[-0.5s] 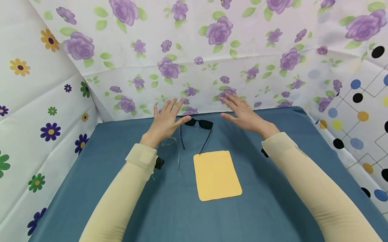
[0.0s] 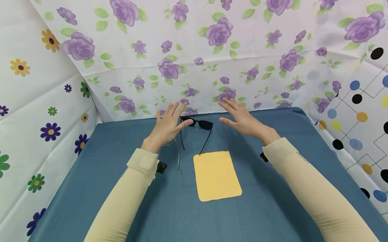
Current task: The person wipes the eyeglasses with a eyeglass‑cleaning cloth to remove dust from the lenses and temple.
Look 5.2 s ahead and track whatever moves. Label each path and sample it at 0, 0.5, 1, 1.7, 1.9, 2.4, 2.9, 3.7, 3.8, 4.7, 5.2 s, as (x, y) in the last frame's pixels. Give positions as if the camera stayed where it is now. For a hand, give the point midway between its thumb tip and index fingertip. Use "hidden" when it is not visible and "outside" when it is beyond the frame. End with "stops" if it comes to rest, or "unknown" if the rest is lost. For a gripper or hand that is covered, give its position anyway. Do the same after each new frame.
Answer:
left hand: (186, 113) (186, 118) (183, 122) (181, 128) (180, 129) (177, 133) (174, 137) (162, 136) (160, 137) (146, 140) (145, 141)
right hand: (217, 111) (214, 120) (212, 127) (214, 138) (214, 141) (212, 149) (210, 158) (212, 164) (212, 165) (211, 170) (211, 171)

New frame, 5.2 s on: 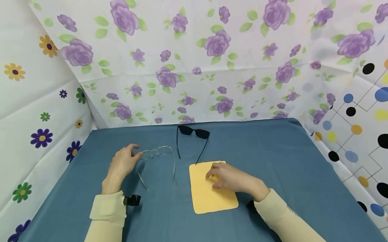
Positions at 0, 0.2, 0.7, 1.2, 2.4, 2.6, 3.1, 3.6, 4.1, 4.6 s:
left hand: (140, 150) (140, 151) (138, 154) (138, 157) (136, 160) (135, 160) (135, 156) (135, 155) (136, 150) (137, 147)
right hand: (207, 182) (207, 183) (208, 183) (210, 181) (211, 176) (211, 175) (210, 176) (209, 178) (208, 180) (206, 178)

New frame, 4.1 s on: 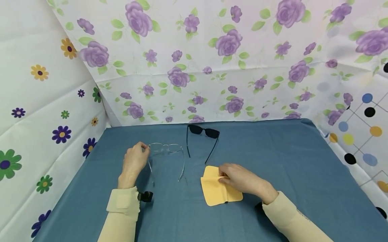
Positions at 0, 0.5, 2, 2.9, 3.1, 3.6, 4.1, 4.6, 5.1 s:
thin metal-frame clear eyeglasses: (166, 146) (166, 145) (178, 145) (188, 147) (190, 150) (196, 155) (202, 157) (210, 157) (212, 158)
yellow cleaning cloth: (221, 186) (221, 187) (229, 173) (231, 155) (231, 152) (228, 143) (228, 140) (227, 144) (228, 148)
left hand: (147, 147) (149, 144) (169, 140) (177, 137) (179, 138) (182, 139) (189, 137) (197, 138) (200, 139)
right hand: (218, 179) (216, 177) (220, 163) (228, 146) (228, 143) (227, 135) (226, 133) (224, 133) (223, 135)

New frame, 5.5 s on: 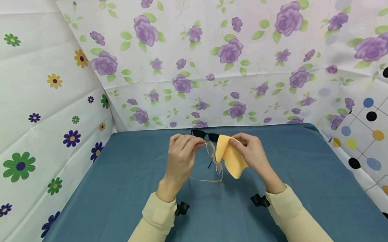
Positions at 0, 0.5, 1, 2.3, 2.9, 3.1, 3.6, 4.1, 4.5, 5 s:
thin metal-frame clear eyeglasses: (215, 160) (218, 166) (218, 164) (214, 163) (210, 162) (209, 162) (204, 161) (206, 163) (207, 167) (205, 164)
yellow cleaning cloth: (232, 155) (230, 155) (224, 150) (214, 149) (208, 148) (207, 148) (217, 159) (223, 149) (206, 147) (202, 149)
left hand: (202, 143) (206, 145) (204, 143) (202, 142) (197, 140) (195, 139) (191, 136) (196, 139) (199, 141) (195, 140)
right hand: (226, 140) (223, 142) (218, 144) (210, 152) (208, 158) (207, 159) (212, 155) (221, 140) (207, 153) (205, 158)

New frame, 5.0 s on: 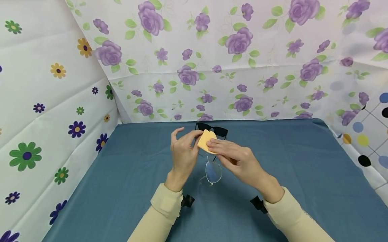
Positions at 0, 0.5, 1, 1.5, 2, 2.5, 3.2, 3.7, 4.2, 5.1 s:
yellow cleaning cloth: (208, 143) (207, 146) (233, 149) (219, 147) (220, 148) (217, 151) (222, 159) (231, 144) (215, 143) (207, 146)
right hand: (210, 152) (210, 156) (230, 133) (216, 144) (216, 144) (215, 150) (218, 146) (228, 133) (215, 146) (210, 156)

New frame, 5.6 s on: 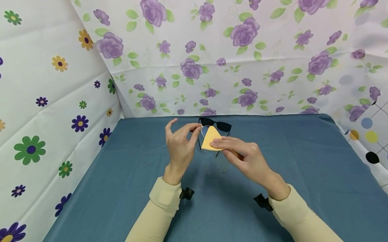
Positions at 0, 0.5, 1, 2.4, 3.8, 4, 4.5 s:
thin metal-frame clear eyeglasses: (213, 147) (215, 145) (216, 147) (210, 138) (204, 132) (203, 130) (203, 126)
yellow cleaning cloth: (212, 140) (216, 137) (231, 149) (232, 147) (214, 140) (217, 137) (221, 141)
left hand: (199, 126) (198, 125) (200, 127) (190, 122) (183, 120) stops
right hand: (215, 149) (219, 144) (224, 136) (230, 135) (219, 150) (221, 147) (223, 139)

